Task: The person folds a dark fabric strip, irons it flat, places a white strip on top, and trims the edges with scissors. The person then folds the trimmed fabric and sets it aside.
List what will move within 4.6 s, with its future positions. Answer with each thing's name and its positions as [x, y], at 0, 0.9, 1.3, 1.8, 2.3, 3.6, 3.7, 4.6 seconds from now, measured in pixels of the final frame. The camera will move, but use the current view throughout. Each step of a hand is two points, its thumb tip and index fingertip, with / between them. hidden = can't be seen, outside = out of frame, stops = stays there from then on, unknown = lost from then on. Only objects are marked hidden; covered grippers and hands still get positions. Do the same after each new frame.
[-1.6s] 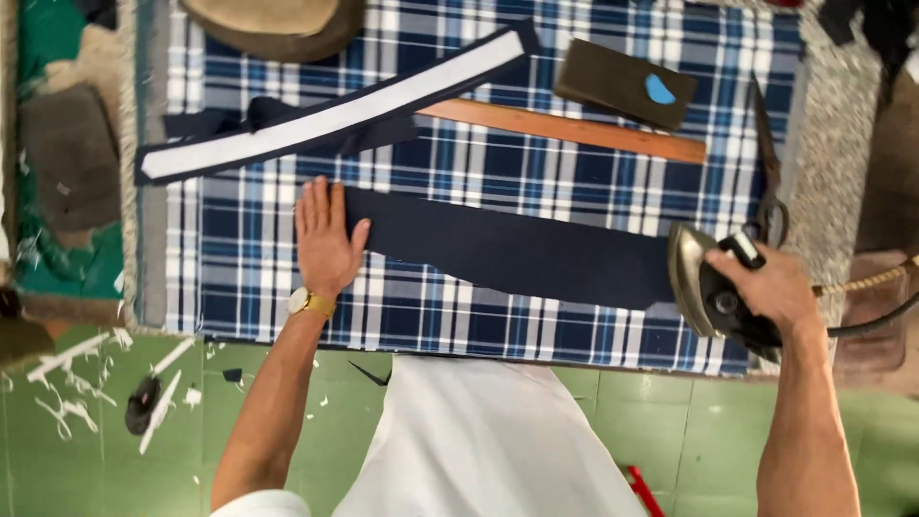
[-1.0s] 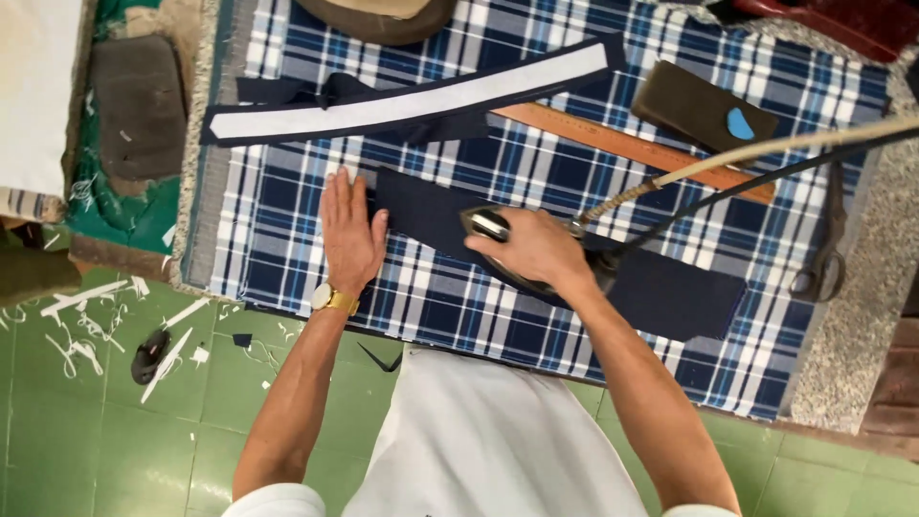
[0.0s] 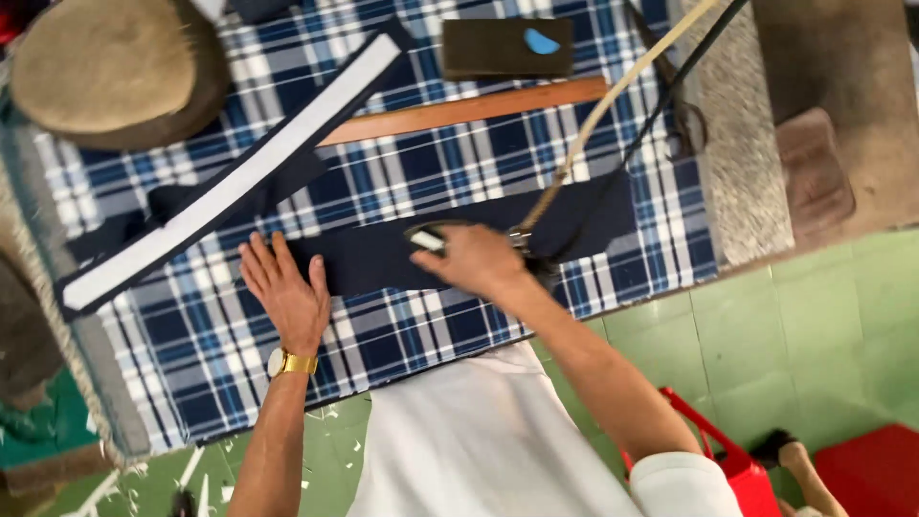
steam iron with black handle: [474, 256] [640, 213] [470, 248] [287, 269] [409, 262] [355, 278] [332, 283] [584, 259]
left hand: [319, 257]/[278, 233] [312, 285]/[273, 274] [286, 299]/[261, 285] [225, 371]/[200, 362] [295, 284]/[270, 265] [270, 301]/[250, 281] [273, 307]/[253, 286] [303, 312]/[273, 271]
right hand: [415, 256]/[438, 249] [610, 195]/[638, 209] [404, 265]/[437, 257] [212, 306]/[256, 288] [342, 277]/[372, 274] [287, 292]/[335, 280] [261, 289]/[307, 284] [559, 222]/[588, 233]

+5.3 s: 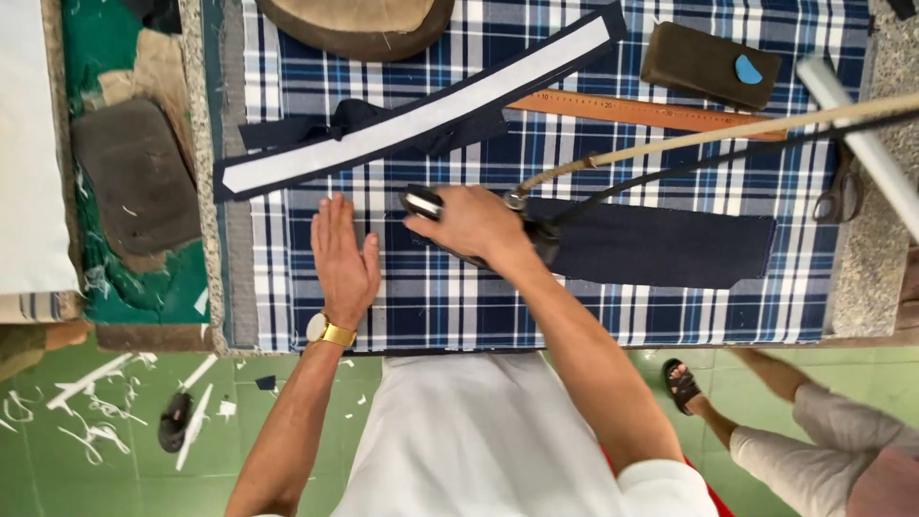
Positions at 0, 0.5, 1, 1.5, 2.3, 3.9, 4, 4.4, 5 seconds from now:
steam iron with black handle: [471, 230] [599, 253] [809, 268] [708, 256] [571, 248] hidden outside stops
left hand: [374, 234]/[350, 202] [470, 234]/[450, 207] [468, 259]/[440, 240] [468, 255]/[440, 223] [478, 230]/[453, 194] [620, 286]/[590, 265] [587, 271]/[557, 250] [515, 216]/[480, 195] [499, 113]/[484, 73]
right hand: [403, 223]/[435, 226] [559, 245]/[569, 245] [813, 233]/[821, 253] [670, 254]/[686, 255] [532, 252]/[540, 255] unknown

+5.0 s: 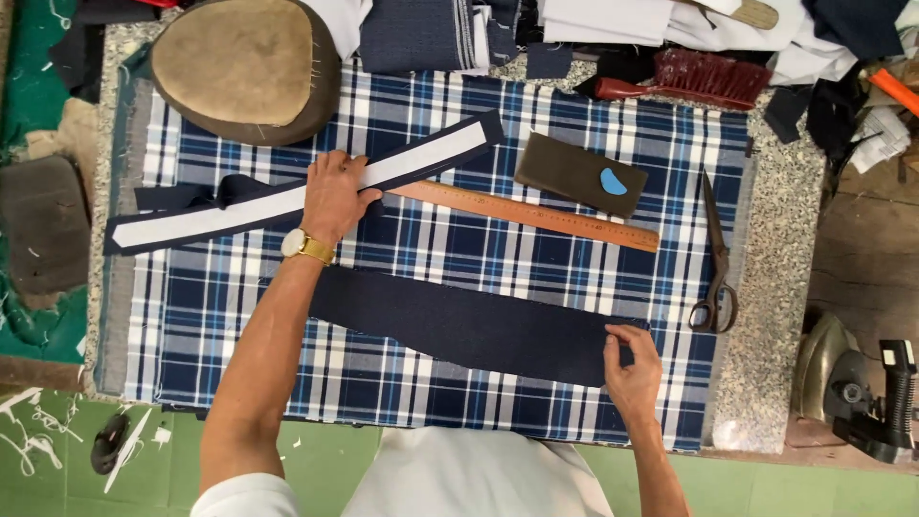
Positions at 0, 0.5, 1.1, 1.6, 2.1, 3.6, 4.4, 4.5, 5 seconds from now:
white-on-navy strip with pointed end: [309, 195] [304, 194] [331, 223] [319, 215] [387, 309] [465, 327] [473, 331] stops
orange wooden ruler: [523, 214] [523, 214] [524, 209] [532, 189] [532, 200] stops
left hand: [379, 195]/[364, 158] [369, 185]/[361, 155] [413, 216]/[405, 199] [415, 212]/[405, 191] [453, 322]/[455, 299] [284, 291]/[273, 278] [284, 281]/[285, 297] [285, 281]/[284, 302] [292, 282]/[288, 292]
right hand: [612, 335]/[606, 328] [600, 305]/[601, 291] [564, 224]/[643, 200] [579, 216]/[634, 190] [518, 268]/[514, 277] [653, 355]/[655, 358] [657, 355]/[658, 360] [659, 356]/[661, 361] [663, 359]/[666, 358]

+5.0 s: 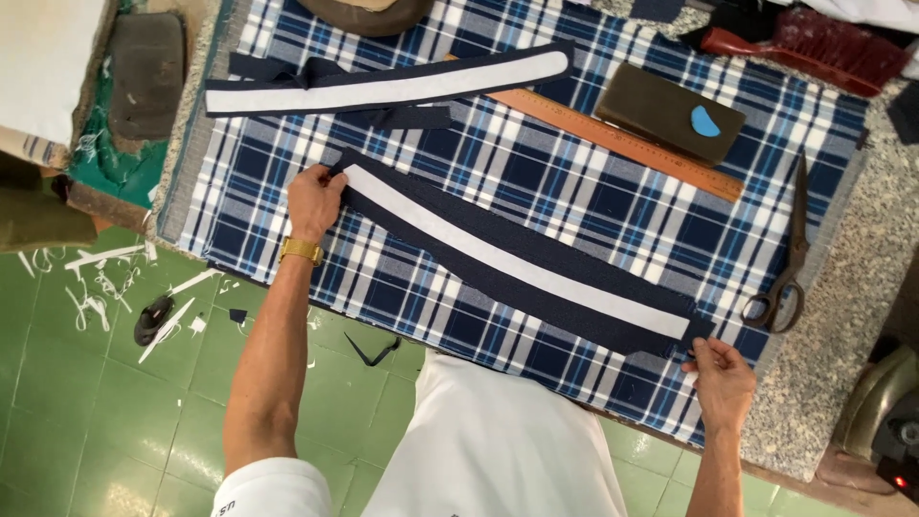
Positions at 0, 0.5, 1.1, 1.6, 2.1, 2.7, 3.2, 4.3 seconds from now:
large dark tailor's scissors: [793, 256] [793, 256] [793, 256] [793, 256] [793, 256] [793, 256] [791, 258] [369, 280]
white-on-navy strip with pointed end: [507, 264] [480, 256] [494, 262] [515, 265] [518, 265] [508, 263] [509, 261] [518, 264]
left hand: [343, 174]/[337, 184] [338, 174]/[327, 183] [338, 174]/[329, 177] [343, 175]/[333, 191] [344, 175]/[338, 183] [340, 173]/[333, 174] [337, 178]/[333, 174] [323, 174]/[326, 180]
right hand: [698, 341]/[701, 342] [696, 340]/[699, 343] [696, 337]/[702, 340] [700, 336]/[700, 345] [701, 335]/[703, 342] [738, 322]/[755, 315] [759, 316]/[769, 295] [376, 309]/[374, 307]

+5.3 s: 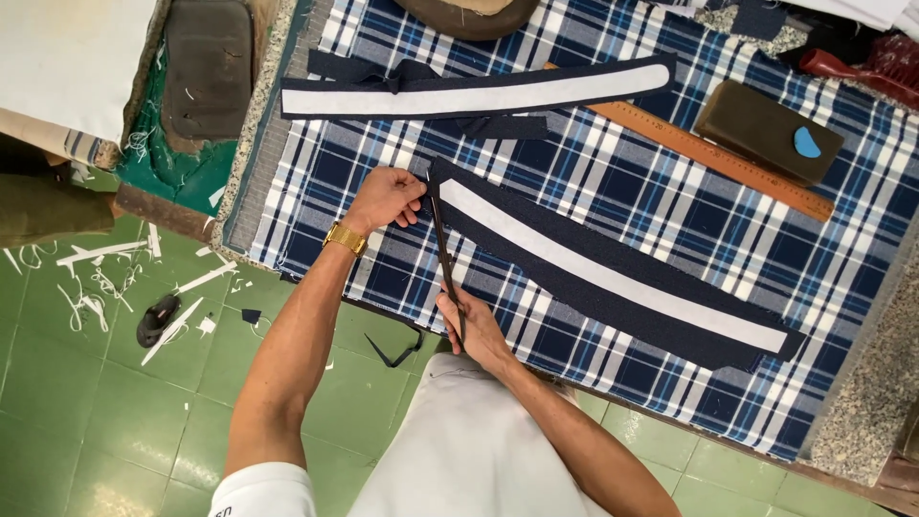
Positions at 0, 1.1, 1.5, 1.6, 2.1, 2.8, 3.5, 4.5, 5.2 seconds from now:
large dark tailor's scissors: [447, 270] [863, 372] [903, 301] [893, 268] [898, 243] [892, 251] stops
white-on-navy strip with pointed end: [603, 279] [580, 269] [580, 269] [580, 269] [580, 269] [581, 274] [577, 274] [596, 285] [600, 286]
left hand: [424, 188]/[423, 194] [532, 328]/[523, 305] [687, 368]/[677, 340] [692, 376]/[679, 347] [657, 363]/[647, 331] [602, 303]/[595, 264] [595, 305]/[590, 265] [571, 290]/[556, 250] [570, 290]/[555, 249]
right hand: [440, 297]/[440, 286] [826, 397]/[818, 384] [891, 330]/[893, 334] [878, 304]/[887, 306] [885, 307]/[906, 291] [792, 350]/[814, 333] [782, 355]/[802, 337] stops

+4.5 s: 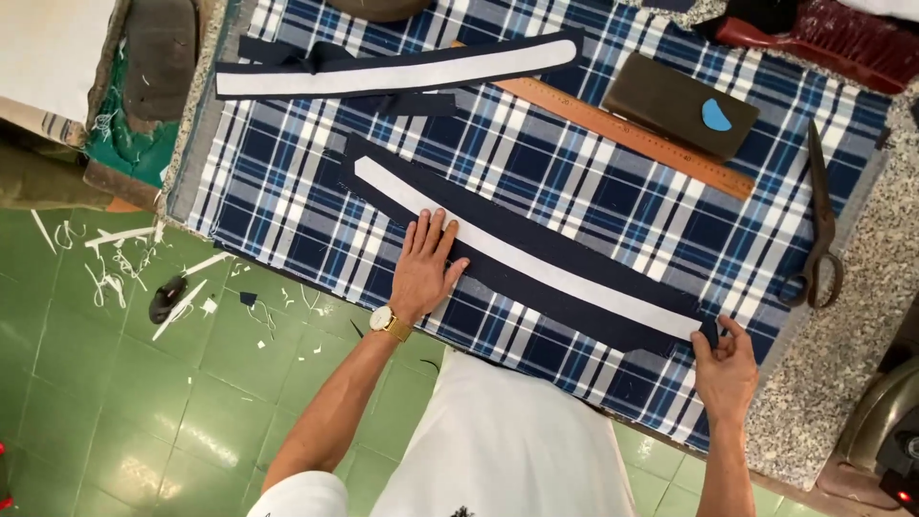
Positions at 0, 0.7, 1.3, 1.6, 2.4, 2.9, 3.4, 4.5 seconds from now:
large dark tailor's scissors: [821, 230] [821, 230] [821, 230] [821, 230] [821, 230] [821, 230] [825, 222] [824, 406]
white-on-navy strip with pointed end: [517, 261] [519, 262] [498, 250] stops
left hand: [468, 260]/[456, 220] [466, 259]/[455, 218] [470, 258]/[460, 219] [471, 259]/[460, 219] [470, 258]/[461, 219] [476, 261]/[465, 222] [474, 284]/[463, 244] [664, 394]/[655, 380]
right hand: [698, 336]/[724, 321] [698, 333]/[721, 320] [697, 336]/[724, 322] [697, 337]/[723, 321] [699, 335]/[723, 319] [727, 327]/[761, 312] [805, 288]/[815, 271] [894, 458]/[823, 423]

